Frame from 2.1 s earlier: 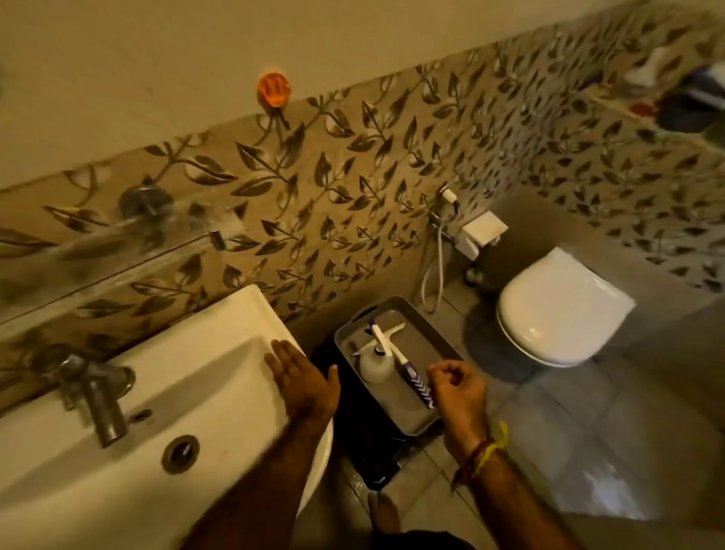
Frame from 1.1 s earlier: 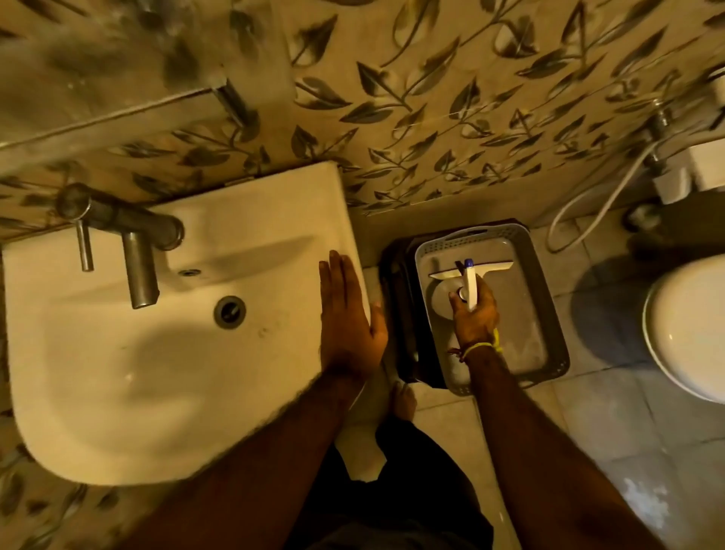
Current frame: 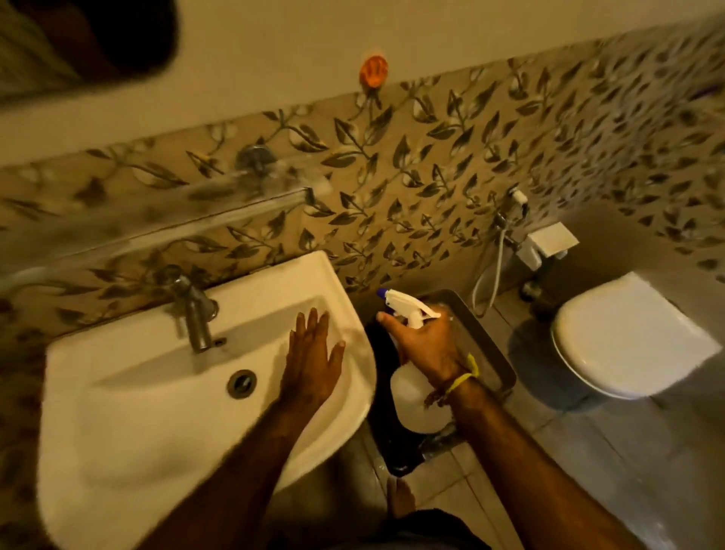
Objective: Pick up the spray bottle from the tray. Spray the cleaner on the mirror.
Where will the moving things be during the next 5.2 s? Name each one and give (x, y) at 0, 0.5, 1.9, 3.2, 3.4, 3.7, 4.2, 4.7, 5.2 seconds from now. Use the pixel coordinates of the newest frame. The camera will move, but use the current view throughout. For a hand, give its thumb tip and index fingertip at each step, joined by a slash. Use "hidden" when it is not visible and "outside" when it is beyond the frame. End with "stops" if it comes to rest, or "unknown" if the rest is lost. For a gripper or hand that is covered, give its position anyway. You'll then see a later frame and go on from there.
white spray bottle with blue nozzle: (417, 374) (121, 178) hidden outside outside outside outside outside (58, 155)
left hand: (340, 338)/(323, 308) outside unknown
right hand: (381, 313)/(391, 297) outside unknown

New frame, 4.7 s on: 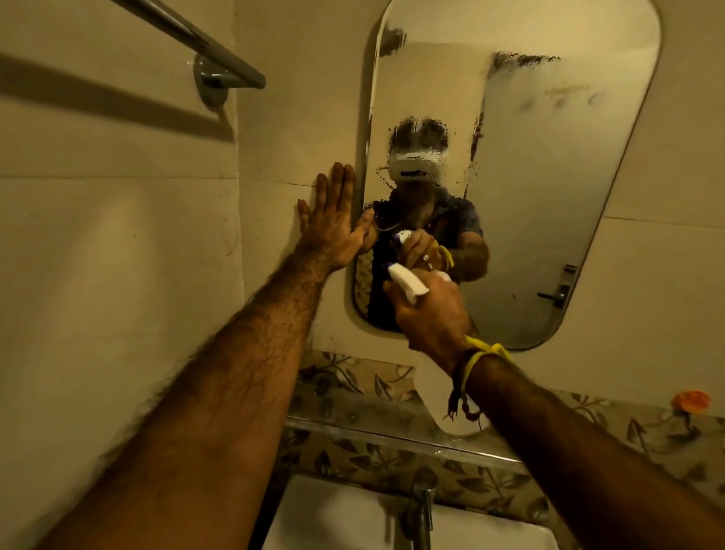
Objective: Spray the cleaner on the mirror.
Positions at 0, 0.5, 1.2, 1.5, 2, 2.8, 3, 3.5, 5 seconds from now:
white spray bottle with blue nozzle: (439, 361) (494, 403) (579, 230) (640, 201) (643, 292) (537, 406) (501, 421) (565, 446) (583, 450)
left hand: (371, 213)/(346, 170) (379, 225)/(343, 191) (424, 190)/(369, 127) (418, 198)/(372, 128) (432, 226)/(377, 161) (417, 248)/(372, 178) (418, 271)/(368, 206) (412, 287)/(365, 221) (449, 307)/(429, 249)
right hand: (388, 280)/(393, 285) (434, 326)/(446, 334) (537, 128)/(540, 133) (639, 74)/(634, 81) (617, 177)/(620, 178) (493, 319)/(497, 320) (444, 333)/(454, 339) (521, 347)/(529, 355) (536, 324)/(537, 324)

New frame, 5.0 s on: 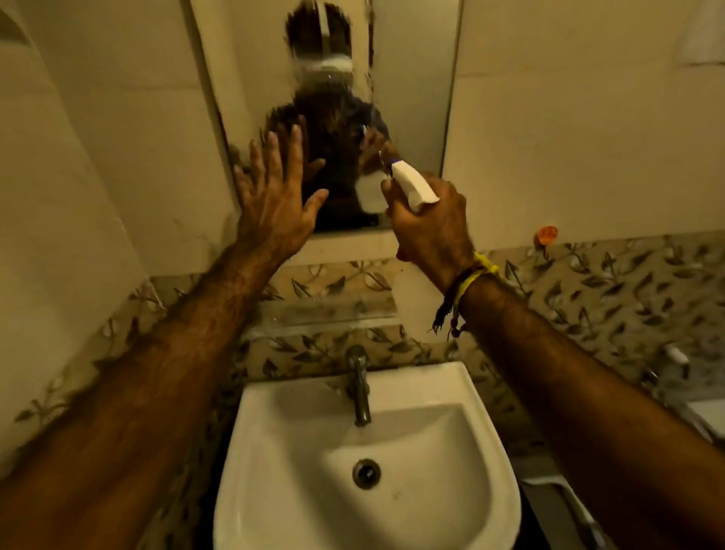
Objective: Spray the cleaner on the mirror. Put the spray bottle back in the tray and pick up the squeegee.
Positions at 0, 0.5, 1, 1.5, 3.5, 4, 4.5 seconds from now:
white spray bottle with blue nozzle: (424, 270) (569, 412) outside (569, 504) (555, 505) (555, 505) hidden
white squeegee with blue patterned handle: (578, 509) (578, 509) (578, 509) (578, 509) (610, 471) (610, 435) (481, 291)
left hand: (324, 188)/(291, 131) (489, 371)/(476, 341) (522, 457)/(479, 414) (506, 459)/(477, 415) (510, 469)/(518, 461) (539, 473)/(529, 437) (417, 334)/(401, 295)
right hand: (385, 179)/(392, 181) (556, 330)/(553, 332) (641, 475)/(641, 470) (562, 458)/(565, 467) (623, 470)/(627, 477) (613, 436)/(618, 440) (481, 307)/(481, 299)

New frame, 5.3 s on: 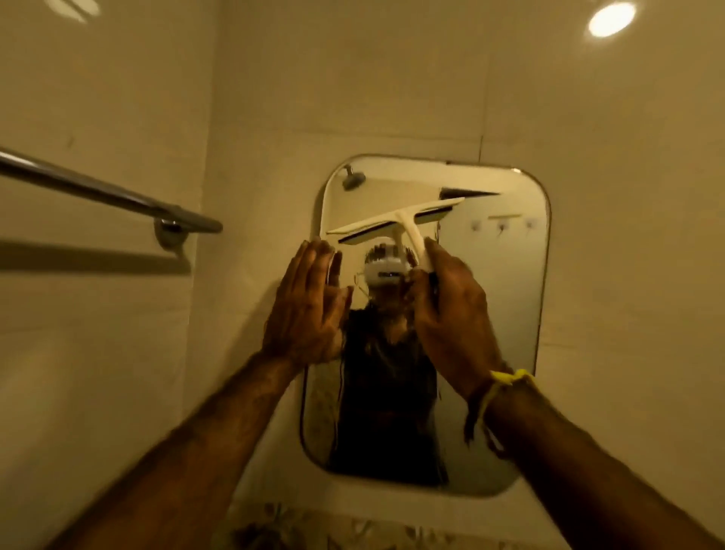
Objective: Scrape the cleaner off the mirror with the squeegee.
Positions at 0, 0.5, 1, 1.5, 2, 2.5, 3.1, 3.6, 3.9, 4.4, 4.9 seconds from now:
white squeegee with blue patterned handle: (417, 244) (366, 196) (373, 210) (383, 215) (397, 213) (416, 216) (439, 222) (464, 250) (512, 222) (521, 199) (512, 230)
left hand: (345, 286)/(327, 245) (350, 273)/(303, 221) (357, 283)/(304, 224) (357, 282)/(316, 230) (353, 279)/(317, 231) (353, 278)/(323, 233) (351, 277)/(321, 231) (361, 283)/(322, 231) (367, 284)/(324, 232) stops
right hand: (417, 271)/(423, 234) (366, 214)/(379, 177) (371, 232)/(381, 190) (380, 231)/(389, 186) (394, 217)/(402, 175) (414, 213)/(418, 177) (440, 221)/(445, 189) (463, 245)/(477, 216) (514, 209)/(516, 200) (530, 195)/(526, 187) (513, 223)/(524, 204)

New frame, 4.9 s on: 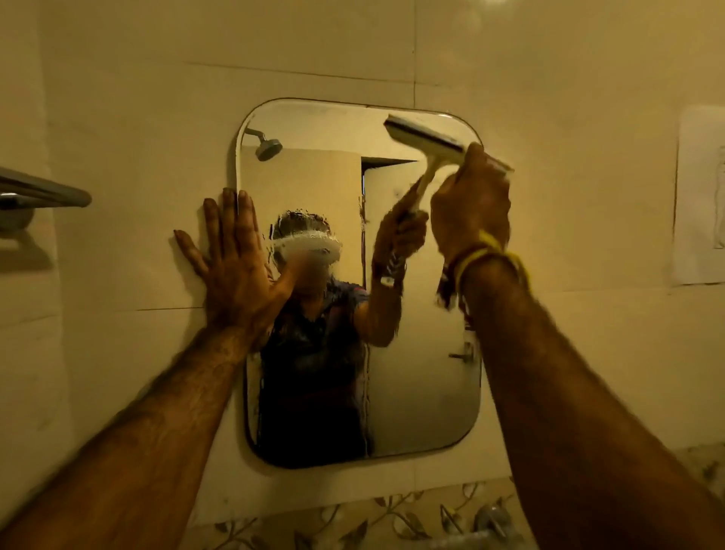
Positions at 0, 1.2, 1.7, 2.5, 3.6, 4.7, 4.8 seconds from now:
white squeegee with blue patterned handle: (455, 176) (393, 251) (372, 247) (312, 188) (342, 264) (419, 271) (452, 230)
left hand: (303, 248)/(240, 194) (286, 249)/(233, 191) (270, 255)/(230, 199) (279, 268)/(203, 199) (281, 305)/(200, 224) (296, 293)/(217, 242) (295, 291)/(218, 241)
right hand: (458, 166)/(467, 145) (387, 249)/(386, 235) (361, 255)/(370, 215) (298, 201)/(307, 150) (337, 295)/(341, 240) (413, 274)/(426, 235) (455, 228)/(460, 197)

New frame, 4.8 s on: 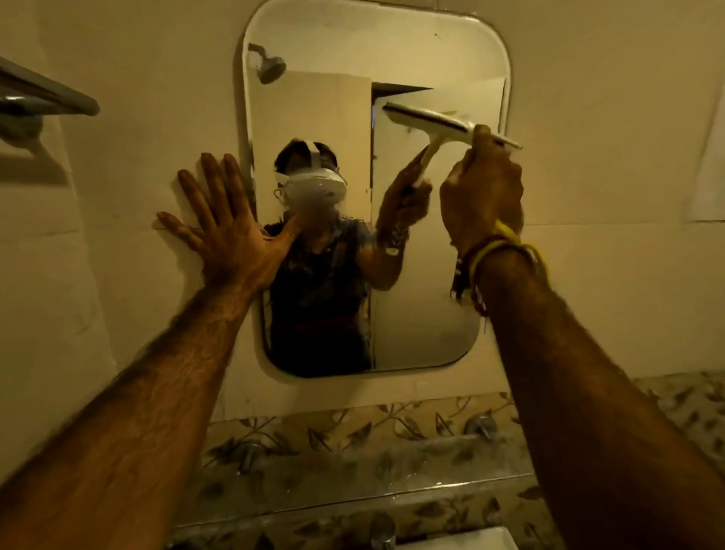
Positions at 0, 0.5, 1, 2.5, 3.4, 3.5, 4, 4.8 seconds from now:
white squeegee with blue patterned handle: (467, 154) (469, 187) (439, 191) (338, 254) (399, 278) (416, 260) (474, 262) (419, 303)
left hand: (306, 217)/(227, 163) (312, 225)/(231, 174) (313, 236)/(235, 179) (249, 255)/(222, 203) (279, 264)/(239, 226) (281, 268)/(241, 232) (297, 273)/(244, 243) (288, 281)/(242, 241)
right hand: (470, 151)/(478, 117) (469, 177)/(472, 161) (434, 174)/(432, 176) (340, 300)/(343, 249) (400, 298)/(410, 250) (411, 269)/(422, 228) (474, 264)/(480, 235) (415, 313)/(430, 276)

